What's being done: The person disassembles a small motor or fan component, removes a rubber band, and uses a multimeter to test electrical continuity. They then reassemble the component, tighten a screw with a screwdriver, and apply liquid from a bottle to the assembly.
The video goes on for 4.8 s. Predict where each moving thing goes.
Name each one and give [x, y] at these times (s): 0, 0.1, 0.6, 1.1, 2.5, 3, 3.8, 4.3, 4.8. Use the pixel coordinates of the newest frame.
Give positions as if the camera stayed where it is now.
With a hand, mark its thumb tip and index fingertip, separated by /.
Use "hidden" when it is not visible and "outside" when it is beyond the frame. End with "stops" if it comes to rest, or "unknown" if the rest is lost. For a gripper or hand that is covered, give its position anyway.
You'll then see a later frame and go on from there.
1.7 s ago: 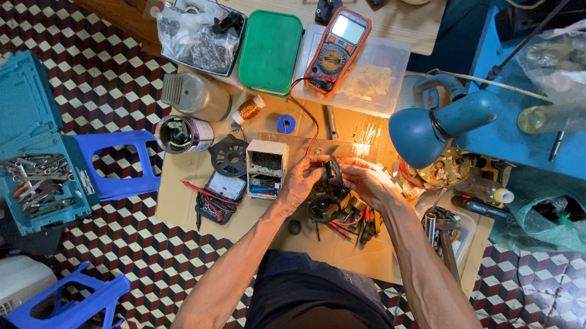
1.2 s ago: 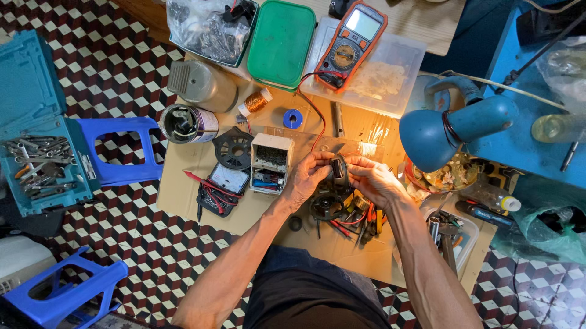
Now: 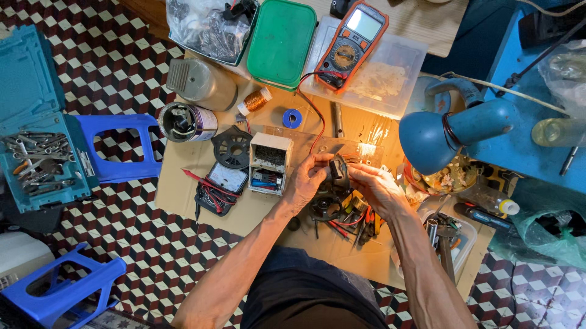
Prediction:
metal fan motor with wires: [338, 171] [337, 170] [334, 170] [333, 169] [331, 165] [340, 165] [350, 170] [345, 174] [340, 174]
left hand: [330, 168]/[335, 156] [330, 168]/[335, 156] [338, 178]/[330, 155] [335, 178]/[327, 157] [337, 158]/[329, 146] [347, 156]/[337, 147] [356, 151]/[348, 146] [351, 197]/[352, 148] [345, 193]/[351, 153]
right hand: [348, 167]/[340, 162] [353, 167]/[343, 163] [355, 177]/[345, 165] [348, 180]/[347, 172] [346, 169]/[347, 163] [368, 167]/[369, 161] [402, 183]/[396, 179] [418, 189]/[410, 185] [391, 187]/[389, 183]

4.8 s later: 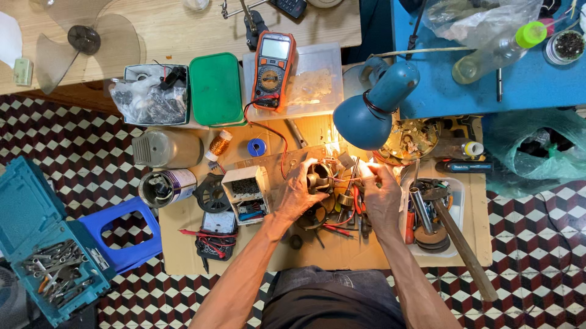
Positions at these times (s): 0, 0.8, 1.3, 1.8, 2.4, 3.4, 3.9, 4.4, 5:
small black capacitor: [345, 160] [347, 177] [354, 180] [340, 168] [335, 166] [347, 167] [353, 162] [369, 159] [371, 170]
left hand: [331, 194]/[320, 156] [321, 198]/[314, 162] [318, 200]/[312, 164] [316, 198]/[313, 163] [317, 197]/[316, 161] [329, 186]/[323, 155] [324, 193]/[321, 148] [329, 194]/[325, 152] [337, 187]/[327, 147]
right hand: [368, 172]/[367, 169] [336, 180]/[333, 177] [364, 159]/[347, 173] [330, 158]/[327, 156] [332, 147]/[330, 151] [351, 151]/[342, 144] [353, 161]/[346, 158] [372, 160]/[360, 162] [383, 174]/[367, 170]

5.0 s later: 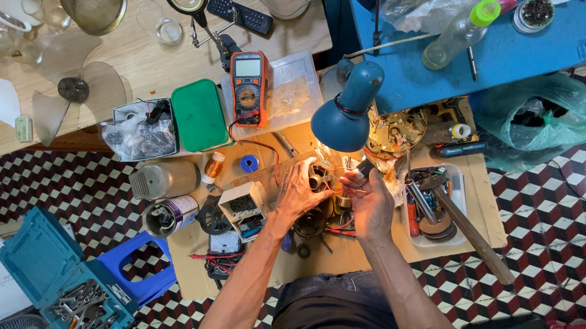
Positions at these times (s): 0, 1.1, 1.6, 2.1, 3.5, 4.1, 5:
small black capacitor: [365, 168] [301, 198] [282, 162] [298, 148] [277, 158] [311, 135] [295, 171]
left hand: [334, 190]/[317, 152] [311, 186]/[311, 175] [305, 167]/[308, 163] [306, 175]/[307, 160] [284, 178]/[287, 174] [308, 149]/[311, 145] [305, 182]/[307, 182]
right hand: [376, 171]/[361, 169] [346, 168]/[342, 166] [332, 163]/[332, 157] [321, 185]/[325, 173] [323, 188]/[327, 171] [333, 179]/[337, 166] [323, 172]/[321, 157]

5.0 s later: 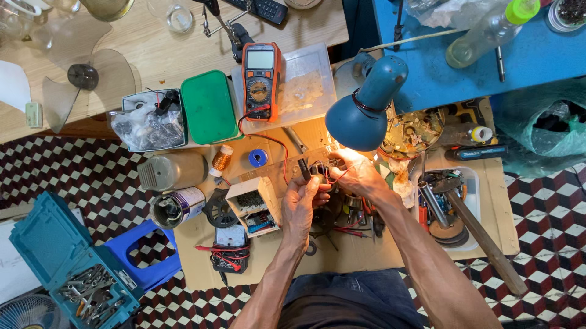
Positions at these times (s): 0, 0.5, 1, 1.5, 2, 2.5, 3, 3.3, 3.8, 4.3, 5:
metal fan motor with wires: [322, 174] [324, 175] [328, 175] [329, 176] [331, 176] [333, 179] stops
small black capacitor: [304, 169] [302, 166] [307, 178] [382, 221] stops
left hand: [314, 181]/[316, 180] [310, 177]/[312, 176] [316, 193]/[316, 192] [366, 227]/[365, 219] [350, 205]/[351, 196] [335, 193]/[337, 163] stops
right hand: [332, 170]/[331, 155] [342, 164]/[338, 155] [342, 164]/[344, 157] [347, 161]/[342, 158] [349, 171]/[350, 174] [351, 172]/[350, 177] [351, 177]/[350, 182] [358, 174]/[353, 167] [354, 173]/[353, 168] [349, 162]/[351, 171] [351, 183]/[353, 175]

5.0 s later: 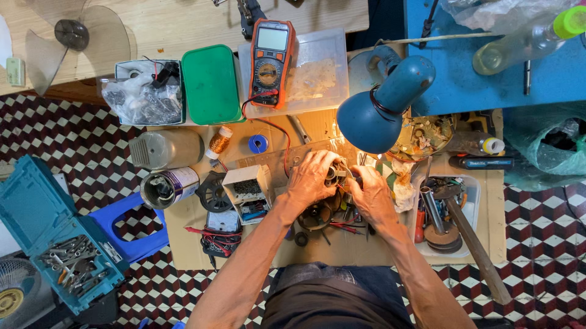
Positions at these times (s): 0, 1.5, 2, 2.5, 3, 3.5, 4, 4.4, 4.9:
metal fan motor with wires: [335, 174] [326, 171] [325, 170] [329, 171] [326, 150] [330, 179] [345, 193] [350, 195] [355, 197]
left hand: [333, 185]/[338, 159] [306, 194]/[296, 145] [318, 193]/[314, 147] [328, 190]/[343, 141] [337, 169]/[327, 126] [336, 192]/[325, 162] [340, 191]/[337, 172] [347, 200]/[343, 172] [353, 204]/[351, 174]
right hand: [350, 179]/[353, 171] [363, 163]/[356, 152] [362, 164]/[358, 151] [359, 167]/[359, 148] [358, 187]/[353, 179] [350, 185]/[338, 174] [360, 196]/[351, 178] [368, 197]/[359, 178] [369, 206]/[367, 179]

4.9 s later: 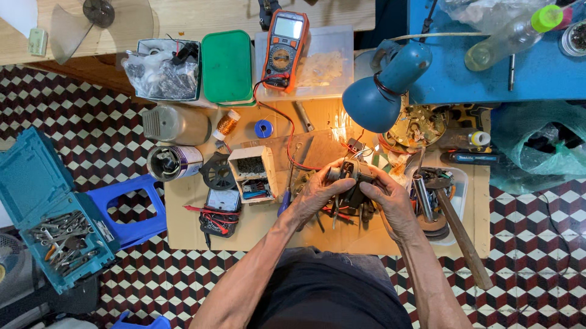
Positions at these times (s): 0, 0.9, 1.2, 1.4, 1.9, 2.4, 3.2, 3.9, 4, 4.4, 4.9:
left hand: [350, 182]/[349, 160] [357, 178]/[359, 162] [352, 175]/[353, 158] [355, 171]/[356, 168] [357, 186]/[353, 161] [345, 203]/[346, 164] [348, 207]/[348, 168] [353, 204]/[352, 169] [353, 202]/[350, 169] [352, 198]/[353, 176] [350, 203]/[350, 172]
right hand: [364, 187]/[364, 167] [376, 178]/[363, 175] [373, 179]/[365, 170] [369, 181]/[367, 166] [372, 184]/[373, 165] [356, 207]/[369, 166] [364, 205]/[374, 169] [366, 202]/[375, 170] [366, 201]/[376, 169] [364, 200]/[373, 172] [358, 200]/[370, 170]

